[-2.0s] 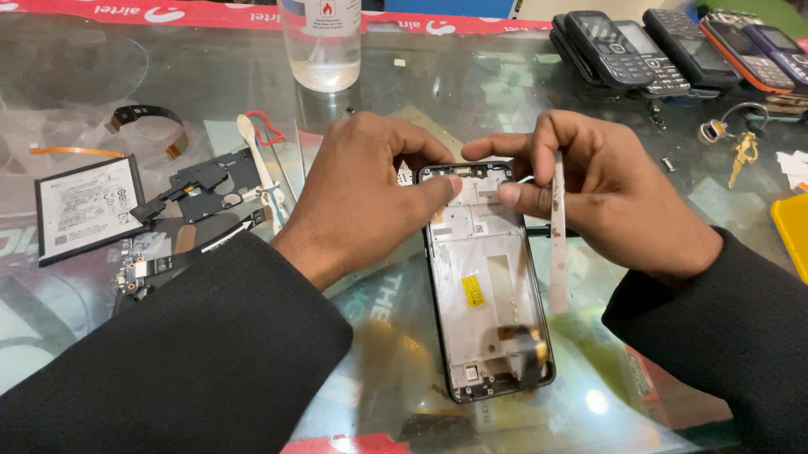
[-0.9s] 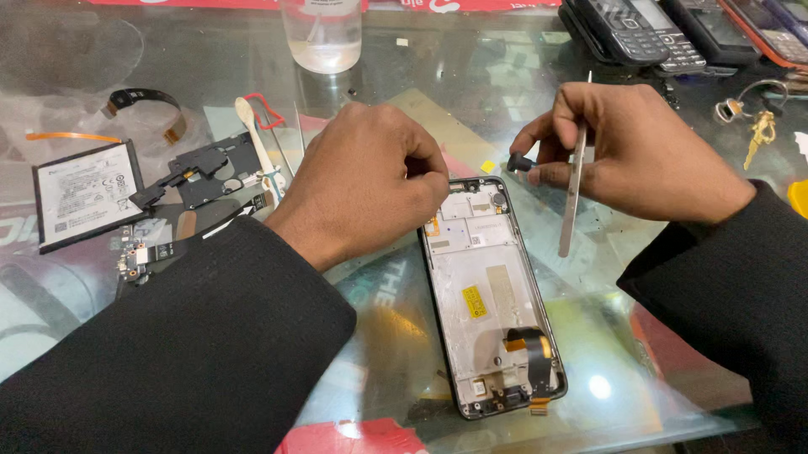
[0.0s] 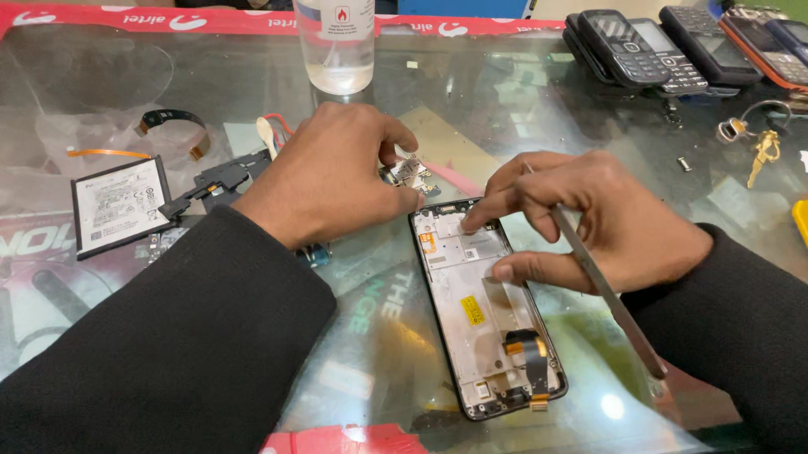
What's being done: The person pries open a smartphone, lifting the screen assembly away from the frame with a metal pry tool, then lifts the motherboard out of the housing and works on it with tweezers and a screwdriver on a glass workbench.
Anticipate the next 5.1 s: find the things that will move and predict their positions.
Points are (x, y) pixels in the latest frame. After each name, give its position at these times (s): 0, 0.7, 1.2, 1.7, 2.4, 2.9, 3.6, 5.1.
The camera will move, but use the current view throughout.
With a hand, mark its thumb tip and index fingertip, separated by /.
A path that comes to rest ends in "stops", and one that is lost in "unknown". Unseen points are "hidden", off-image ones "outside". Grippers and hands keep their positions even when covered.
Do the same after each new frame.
flat metal pry tool: (598, 277) (570, 274) (658, 223) (700, 203) (688, 199) (678, 208) (675, 210) (646, 220)
phone motherboard: (407, 178) (419, 121) (462, 205) (481, 202) (482, 203) (477, 210) (475, 217) (468, 214)
left hand: (414, 193)/(396, 150) (395, 74)/(387, 117) (469, 157)/(463, 205) (463, 197)/(472, 180) (448, 178)/(469, 175) (443, 183)/(461, 182) (444, 185)/(464, 181) (440, 182)/(475, 175)
right hand: (502, 269)/(570, 230) (491, 252)/(557, 229) (518, 202)/(581, 196) (541, 220)/(605, 197) (538, 216)/(593, 195) (532, 225)/(589, 207) (535, 229)/(586, 214) (510, 221)/(569, 202)

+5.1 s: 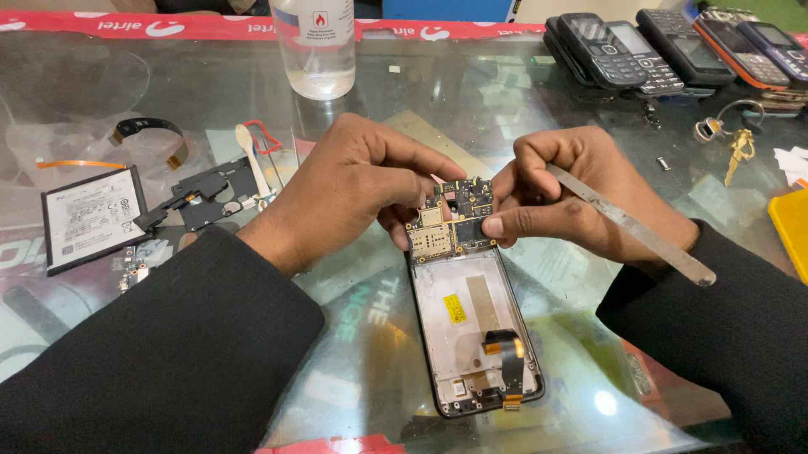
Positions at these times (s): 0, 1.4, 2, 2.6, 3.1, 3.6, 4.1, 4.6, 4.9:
flat metal pry tool: (627, 222) (621, 230) (675, 157) (633, 186) (623, 198) (627, 197) (629, 184) (632, 168) (655, 167)
left hand: (423, 188)/(459, 179) (454, 233)/(474, 179) (461, 238)/(475, 204) (459, 237)/(467, 211) (459, 234)/(461, 218) (461, 234)/(466, 216) (460, 234)/(468, 214) (463, 235)/(471, 216) (461, 237)/(466, 223)
right hand: (494, 225)/(552, 205) (491, 220)/(557, 206) (566, 133)/(509, 160) (506, 200)/(514, 188) (501, 201)/(503, 185) (499, 201)/(503, 187) (491, 196)/(500, 188) (508, 177)/(518, 175) (526, 148)/(509, 147)

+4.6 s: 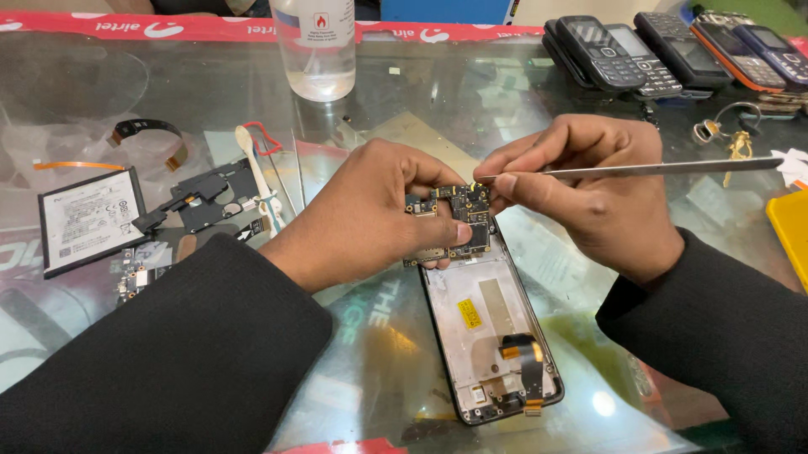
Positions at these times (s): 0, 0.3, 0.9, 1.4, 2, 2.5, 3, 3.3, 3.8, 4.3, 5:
flat metal pry tool: (634, 169) (657, 169) (628, 217) (644, 224) (651, 210) (662, 201) (673, 191) (672, 187) (668, 188) (650, 195) (669, 187)
phone motherboard: (448, 222) (449, 223) (457, 222) (465, 227) (461, 223) (468, 223) (477, 225) (481, 228) (482, 227) (491, 221) (481, 203)
left hand: (465, 236)/(473, 217) (463, 238)/(468, 224) (471, 252)/(472, 224) (474, 272)/(476, 231) (467, 261)/(478, 224) (463, 277)/(488, 219) (458, 283)/(509, 214) (455, 291)/(513, 210) (460, 289)/(511, 209) (485, 298)/(503, 198) (462, 247)/(498, 179)
right hand: (509, 178)/(520, 177) (527, 149)/(510, 148) (497, 212)/(490, 168) (510, 221)/(509, 185) (511, 205)/(510, 178) (519, 194)/(514, 175) (531, 190)/(524, 170) (533, 187)/(525, 167) (533, 186)/(522, 168) (514, 184)/(505, 162) (532, 175)/(527, 161)

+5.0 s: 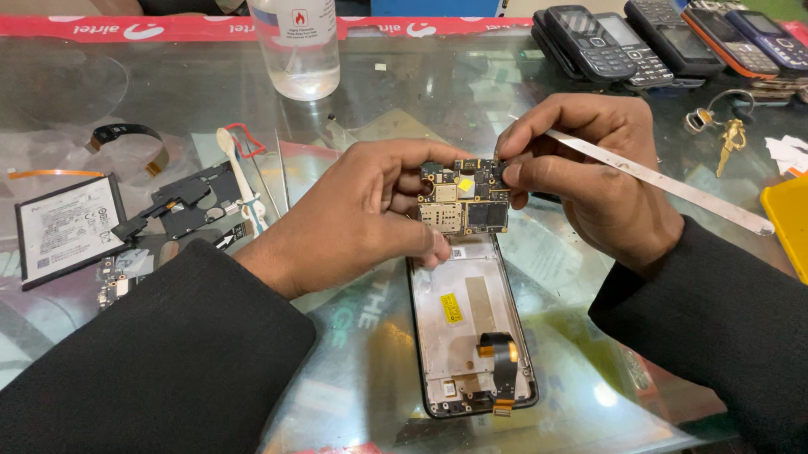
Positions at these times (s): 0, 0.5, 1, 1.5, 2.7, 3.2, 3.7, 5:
flat metal pry tool: (650, 177) (621, 180) (620, 184) (624, 177) (615, 183) (618, 170) (621, 170) (600, 186)
left hand: (444, 243)/(479, 173) (436, 213)/(466, 169) (429, 216)/(467, 172) (424, 211)/(459, 168) (427, 201)/(454, 160) (433, 187)/(452, 164) (415, 167)/(459, 166) (456, 201)/(464, 165)
right hand: (514, 168)/(508, 154) (502, 196)/(478, 148) (500, 201)/(473, 158) (508, 196)/(471, 151) (495, 192)/(464, 148) (498, 185)/(465, 147) (503, 178)/(466, 148) (483, 190)/(457, 157)

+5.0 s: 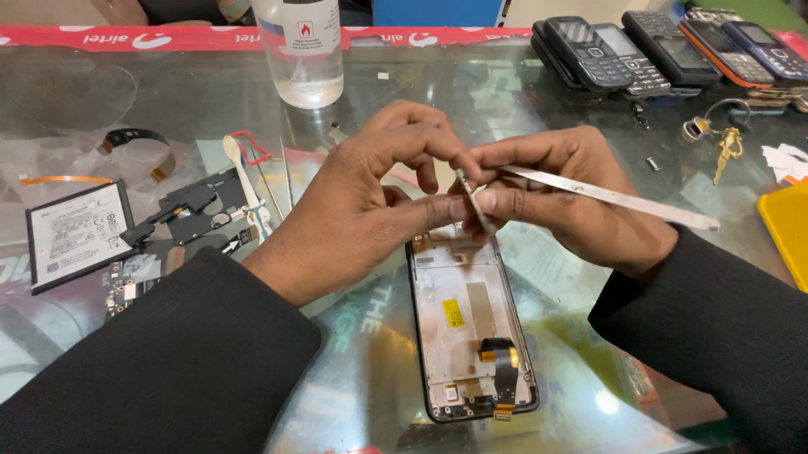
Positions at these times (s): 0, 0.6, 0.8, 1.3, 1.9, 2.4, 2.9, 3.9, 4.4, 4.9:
open smartphone frame: (471, 313) (471, 313) (471, 313) (471, 313) (471, 313) (471, 313) (471, 313) (471, 313) (471, 313) (489, 327)
flat metal pry tool: (603, 194) (637, 178) (634, 178) (632, 178) (635, 177) (632, 178) (630, 180) (626, 182) (586, 204) (586, 204)
phone motherboard: (473, 203) (450, 218) (450, 218) (452, 219) (455, 219) (455, 220) (455, 222) (459, 230) (456, 244) (455, 251)
left hand: (462, 209)/(470, 174) (430, 179)/(462, 186) (419, 176)/(460, 186) (421, 176)/(464, 186) (411, 170)/(463, 187) (411, 170)/(462, 190) (415, 173)/(464, 189) (451, 224)/(462, 197) (441, 239)/(457, 201) (450, 266)/(449, 222)
right hand: (488, 198)/(462, 165) (501, 192)/(477, 179) (501, 190)/(477, 177) (497, 189)/(477, 178) (496, 187)/(478, 180) (496, 188)/(478, 181) (494, 189)/(476, 182) (495, 188)/(480, 185) (483, 196)/(474, 186) (487, 201)/(469, 192)

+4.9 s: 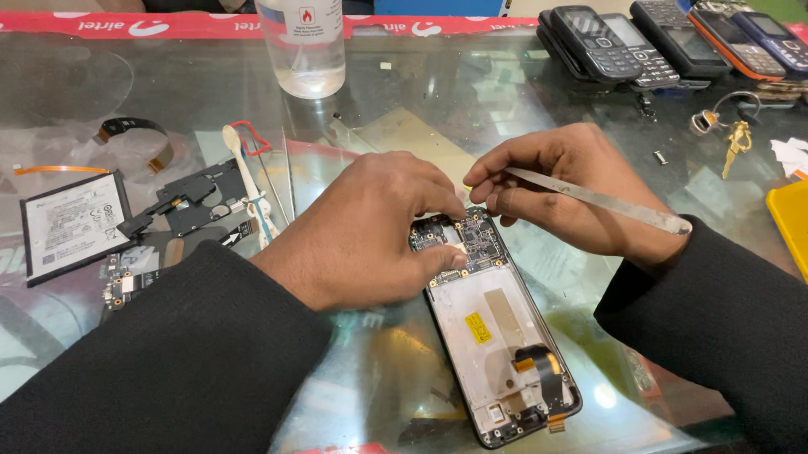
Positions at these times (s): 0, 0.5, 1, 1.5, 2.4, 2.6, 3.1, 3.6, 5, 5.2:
flat metal pry tool: (593, 198) (650, 177) (624, 192) (611, 202) (611, 191) (613, 199) (618, 194) (618, 196) stops
left hand: (454, 261)/(453, 216) (460, 269)/(457, 204) (460, 275)/(454, 220) (461, 280)/(450, 224) (461, 278)/(449, 224) stops
right hand: (492, 195)/(474, 186) (539, 174)/(527, 169) (521, 215)/(518, 208) (513, 234)/(516, 225) (519, 211)/(511, 209) (519, 222)/(512, 217) (522, 224)/(516, 218) (518, 224)/(512, 215) (510, 237)/(510, 232) (510, 237)/(512, 231)

